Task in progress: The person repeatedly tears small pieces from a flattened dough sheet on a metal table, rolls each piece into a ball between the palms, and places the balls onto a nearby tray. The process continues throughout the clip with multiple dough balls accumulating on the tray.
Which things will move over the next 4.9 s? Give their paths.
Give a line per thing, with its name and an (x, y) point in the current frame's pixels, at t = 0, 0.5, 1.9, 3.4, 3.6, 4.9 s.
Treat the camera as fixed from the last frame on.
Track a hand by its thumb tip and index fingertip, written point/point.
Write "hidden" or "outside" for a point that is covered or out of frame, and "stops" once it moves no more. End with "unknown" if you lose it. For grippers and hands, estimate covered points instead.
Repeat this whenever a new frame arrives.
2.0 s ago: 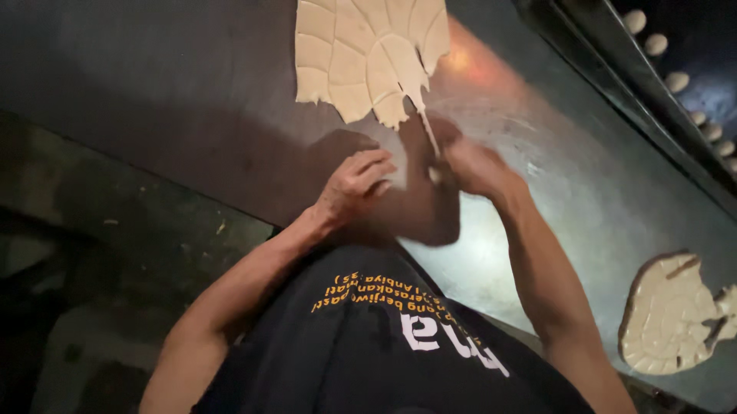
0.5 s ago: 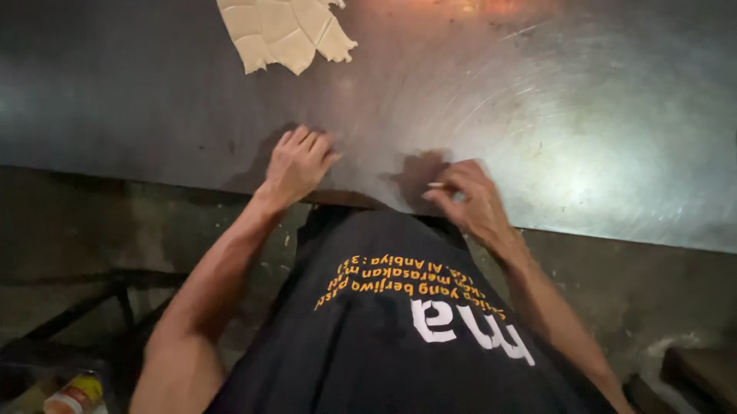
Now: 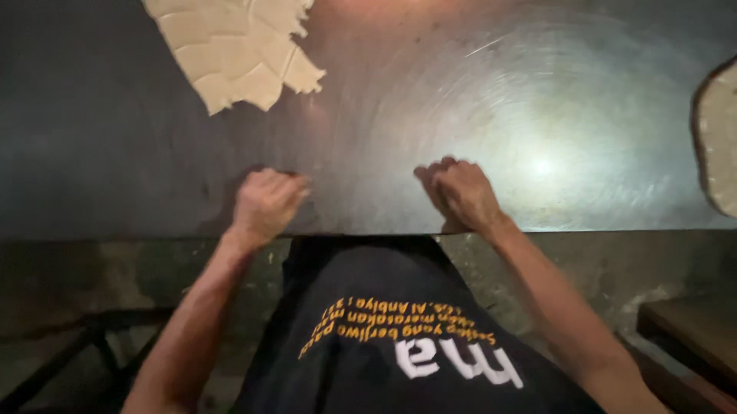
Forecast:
left hand: (314, 184)/(313, 174) (314, 165)/(314, 156) (281, 217)/(285, 205) (409, 136)/(418, 113) (351, 197)/(351, 184) (293, 222)/(282, 208)
right hand: (420, 171)/(426, 170) (431, 135)/(442, 141) (386, 140)/(395, 97) outside outside (314, 166)/(303, 162)

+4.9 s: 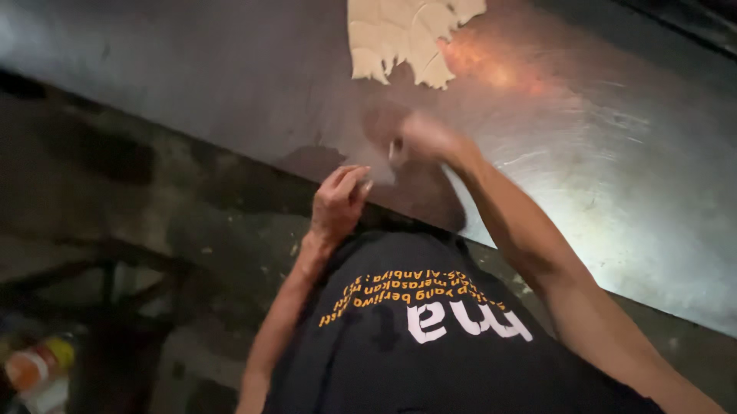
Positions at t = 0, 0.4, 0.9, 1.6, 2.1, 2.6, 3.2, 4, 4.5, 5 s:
small dough piece: (397, 146) (416, 140) hidden hidden hidden hidden hidden hidden outside hidden
left hand: (370, 183)/(367, 168) (420, 134)/(420, 122) (503, 119)/(492, 124) (444, 161)/(462, 134) (455, 158)/(462, 148) (464, 176)/(478, 162) (445, 186)/(457, 172) (448, 156)/(452, 109) (360, 139)/(344, 112) (366, 142)/(352, 112)
right hand: (395, 152)/(387, 148) (430, 165)/(442, 130) (476, 166)/(492, 149) (493, 183)/(507, 176) (516, 172)/(511, 168) (504, 176)/(499, 169) (509, 192)/(516, 186) (490, 157)/(492, 140) outside outside

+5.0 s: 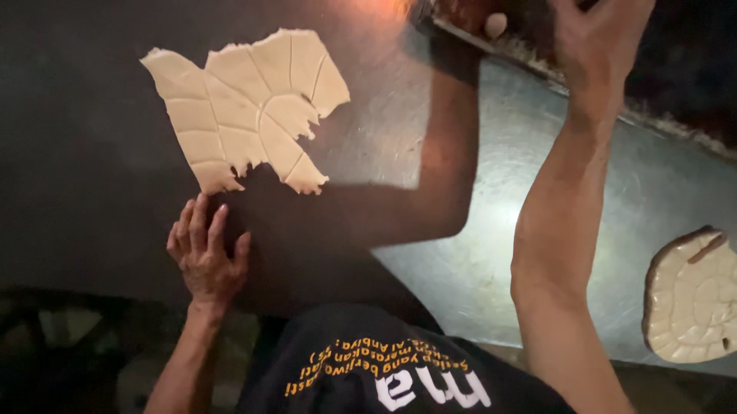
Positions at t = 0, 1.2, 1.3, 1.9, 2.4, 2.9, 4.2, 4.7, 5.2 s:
small dough piece: hidden hidden hidden (323, 231) (368, 241) hidden hidden (504, 125) hidden
left hand: (247, 232)/(223, 206) (229, 138)/(222, 112) (237, 143)/(231, 125) (320, 234)/(305, 210) (369, 214)/(362, 209) (305, 232)/(314, 208) (292, 264)/(301, 255) (500, 132)/(516, 116) (615, 81)/(624, 63)
right hand: outside (427, 219)/(430, 207) (426, 219)/(429, 206) (352, 265)/(354, 238) (359, 243)/(352, 230) (419, 247)/(430, 250) (417, 269)/(422, 264) (513, 220)/(522, 209) (635, 81)/(634, 81)

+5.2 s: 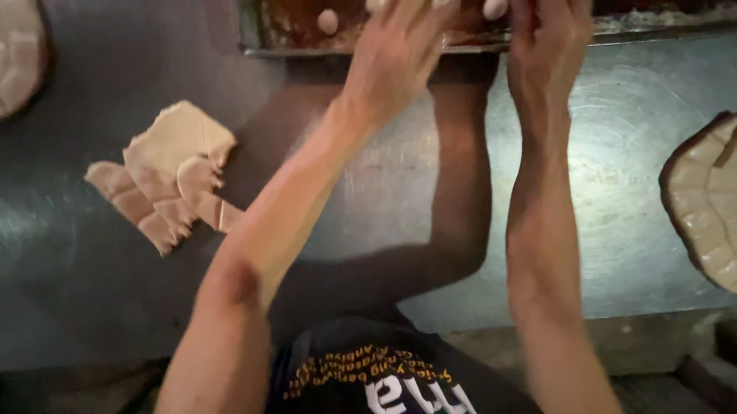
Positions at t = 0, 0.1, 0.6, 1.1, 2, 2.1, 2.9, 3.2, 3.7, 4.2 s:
torn scored dough sheet: (167, 175) (167, 175) (167, 175) (158, 172) (177, 223) stops
left hand: (457, 26)/(457, 5) (415, 135)/(428, 113) (258, 280)/(241, 267) (250, 285)/(228, 275) (261, 278)/(256, 266) (263, 251)/(264, 242) (300, 242)/(293, 228) (279, 273)/(275, 267) (275, 259)/(275, 253) (270, 243)/(264, 236)
right hand: (522, 5)/(520, 6) (512, 53)/(514, 43) (330, 225)/(316, 205) (197, 214)/(149, 200) (269, 294)/(249, 282) (287, 278)/(268, 266) (376, 246)/(385, 243) (386, 280)/(392, 282) (363, 244)/(376, 246) (361, 213)/(358, 212)

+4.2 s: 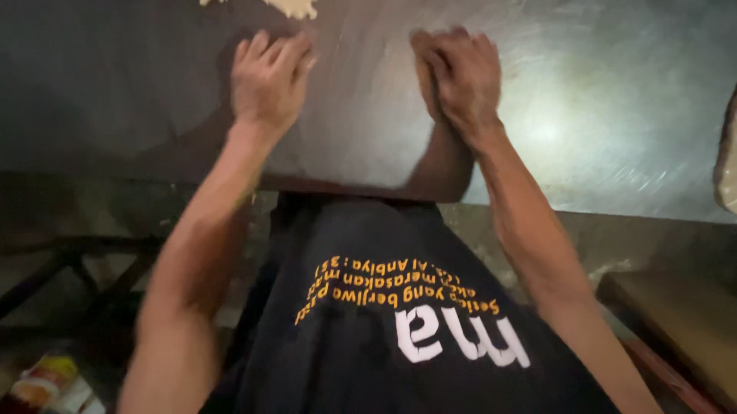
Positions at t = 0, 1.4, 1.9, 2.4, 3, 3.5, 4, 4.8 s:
torn scored dough sheet: (288, 7) (288, 7) (288, 7) (288, 7) outside outside outside outside
small dough piece: hidden hidden hidden hidden hidden outside (345, 79) (346, 70)
left hand: (309, 69)/(307, 55) (415, 63)/(406, 1) (336, 109)/(329, 71) (354, 93)/(349, 51) (305, 124)/(299, 106) (239, 136)/(224, 117) (342, 65)/(334, 38) (330, 48)/(336, 46)
right hand: (433, 60)/(434, 55) (512, 11)/outside unknown

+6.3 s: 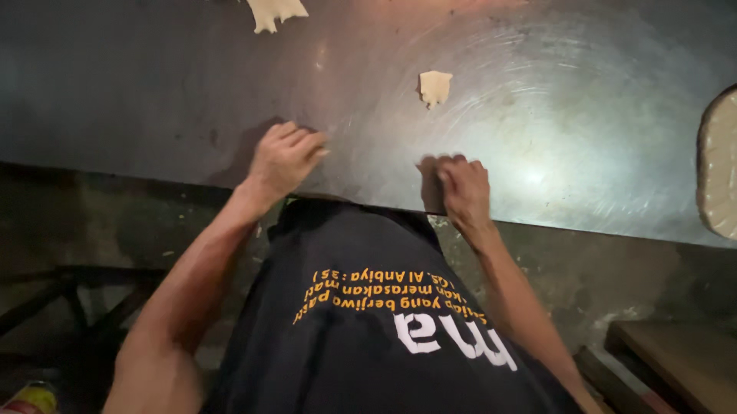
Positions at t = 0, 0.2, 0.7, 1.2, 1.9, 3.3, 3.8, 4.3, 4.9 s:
torn scored dough sheet: (274, 12) (274, 12) (274, 12) (274, 12) (274, 12) (274, 12) (274, 12) outside outside
flat dough chunk: hidden hidden hidden hidden hidden hidden hidden outside (225, 107)
left hand: (325, 144)/(325, 133) (326, 111)/(325, 102) (337, 105)/(336, 98) (349, 116)/(347, 109) (273, 162)/(273, 149) (314, 139)/(306, 107) (311, 26)/outside outside (231, 124)/(212, 93)
right hand: (445, 166)/(446, 164) (451, 141)/(450, 139) (452, 121)/(449, 119) (458, 118)/(459, 115) (466, 174)/(473, 165) unknown

